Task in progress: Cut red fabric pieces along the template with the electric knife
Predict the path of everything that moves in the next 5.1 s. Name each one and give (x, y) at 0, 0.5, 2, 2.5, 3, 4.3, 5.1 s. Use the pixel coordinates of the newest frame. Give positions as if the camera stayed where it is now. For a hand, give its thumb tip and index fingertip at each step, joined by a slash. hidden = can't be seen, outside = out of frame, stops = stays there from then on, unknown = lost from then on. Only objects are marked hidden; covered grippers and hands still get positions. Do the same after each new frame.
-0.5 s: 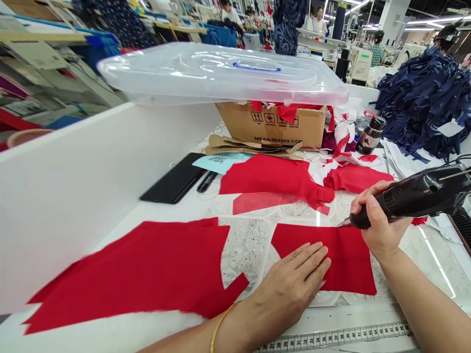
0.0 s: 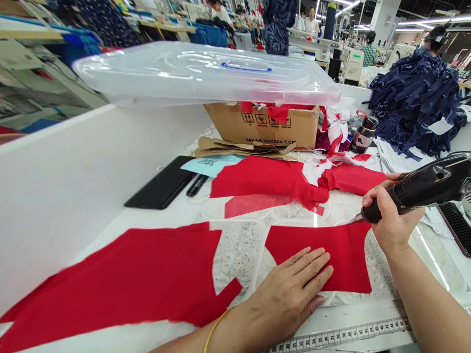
black electric knife: (418, 189) (415, 191) (429, 189) (437, 185) (434, 185) (416, 224) (416, 224)
red fabric piece: (321, 256) (321, 256) (321, 256) (321, 256) (321, 256) (274, 345) (151, 300)
left hand: (323, 294)/(333, 271) (324, 296)/(334, 271) (379, 284)/(372, 246) (378, 283)/(372, 247) (360, 250)/(360, 234) outside (21, 341)/(87, 320)
right hand: (376, 188)/(389, 180) (378, 189)/(388, 181) (401, 186)/(407, 181) (408, 182)/(416, 178) (410, 182)/(416, 177) (308, 244)/(303, 250) (268, 307)/(266, 317)

